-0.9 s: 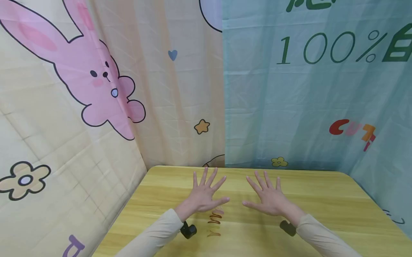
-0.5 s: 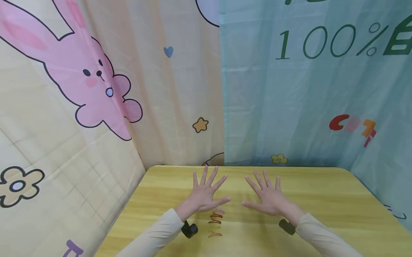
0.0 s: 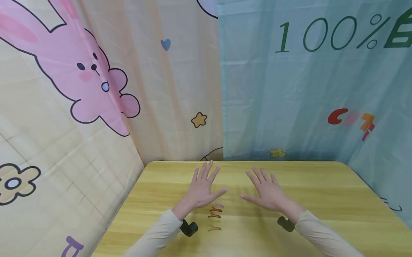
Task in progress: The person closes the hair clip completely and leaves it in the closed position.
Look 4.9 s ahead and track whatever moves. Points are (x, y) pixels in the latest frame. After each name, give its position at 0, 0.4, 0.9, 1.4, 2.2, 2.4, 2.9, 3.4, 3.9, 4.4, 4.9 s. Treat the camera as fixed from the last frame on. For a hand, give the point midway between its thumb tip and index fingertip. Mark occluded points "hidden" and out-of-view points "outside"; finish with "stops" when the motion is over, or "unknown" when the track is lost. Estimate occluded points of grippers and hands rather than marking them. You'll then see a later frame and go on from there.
left hand: (221, 179) (214, 179) (208, 190) (204, 198) (204, 201) (204, 201) (204, 201) (204, 201) (204, 201) (205, 201) (213, 200)
right hand: (243, 184) (241, 187) (229, 196) (221, 200) (219, 202) (219, 201) (219, 201) (219, 201) (219, 202) stops

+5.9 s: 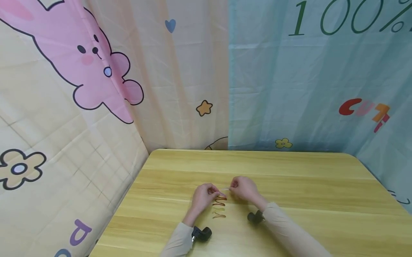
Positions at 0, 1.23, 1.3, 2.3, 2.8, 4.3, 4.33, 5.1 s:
white snap hair clip: (227, 188) (236, 194) (237, 195) (240, 203) (241, 203) (244, 217) stops
left hand: (218, 194) (233, 196) (234, 197) (236, 204) (236, 205) (226, 201) (226, 200) (215, 193)
right hand: (230, 190) (237, 195) (237, 196) (243, 205) (243, 206) (248, 219) stops

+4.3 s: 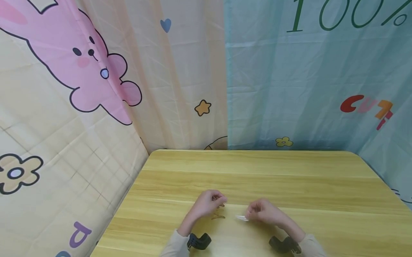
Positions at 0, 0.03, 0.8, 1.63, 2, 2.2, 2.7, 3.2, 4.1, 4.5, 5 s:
pink snap hair clip: hidden hidden (220, 195) (220, 195) (220, 195) (220, 195) (220, 195) (220, 194) (220, 193) (227, 192) (237, 198)
left hand: (225, 202) (224, 201) (214, 194) (211, 193) (212, 192) (214, 193) (216, 193) (216, 194) (215, 193) (221, 193) (231, 199)
right hand: (247, 219) (247, 220) (248, 222) (247, 221) (247, 220) (247, 220) (246, 218) (247, 216) (248, 212) (246, 203) (242, 201)

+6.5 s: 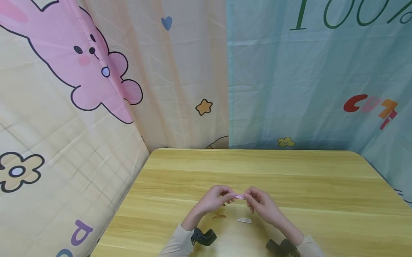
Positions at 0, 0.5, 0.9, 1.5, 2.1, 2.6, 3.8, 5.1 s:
pink snap hair clip: (239, 196) (239, 198) (238, 198) (238, 199) (238, 200) (238, 199) (241, 207) (243, 215)
left hand: (234, 198) (233, 199) (232, 200) (232, 201) (232, 201) (232, 201) (218, 189) (218, 198)
right hand: (243, 199) (242, 200) (243, 200) (243, 202) (243, 202) (242, 202) (245, 209) (248, 216)

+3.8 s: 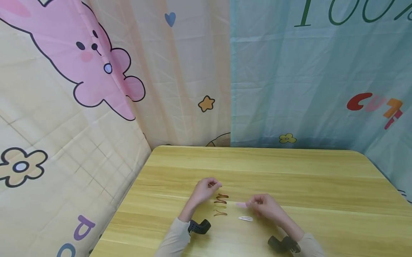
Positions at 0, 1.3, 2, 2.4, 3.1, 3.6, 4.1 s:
pink snap hair clip: (243, 205) (244, 213) stops
red snap hair clip: (223, 196) (223, 197) (223, 196) (223, 195) (231, 196) (237, 202) (239, 202)
left hand: (220, 187) (220, 196) (220, 197) (219, 197) (226, 197) (233, 203) (235, 203)

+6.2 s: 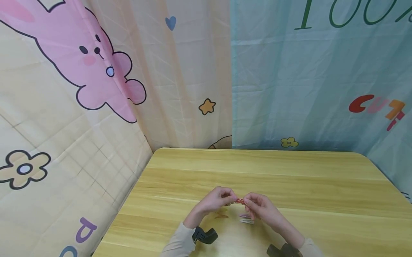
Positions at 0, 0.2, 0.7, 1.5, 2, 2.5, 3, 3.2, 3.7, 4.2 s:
red snap hair clip: (241, 201) (241, 201) (240, 201) (243, 203) (244, 209) stops
left hand: (235, 202) (235, 202) (235, 201) (226, 192) (222, 190) (220, 189) (217, 193) (217, 198) (218, 203) (219, 204)
right hand: (244, 205) (243, 205) (242, 204) (245, 205) (248, 212) (249, 212) (250, 213) (249, 212) (250, 209) (250, 207)

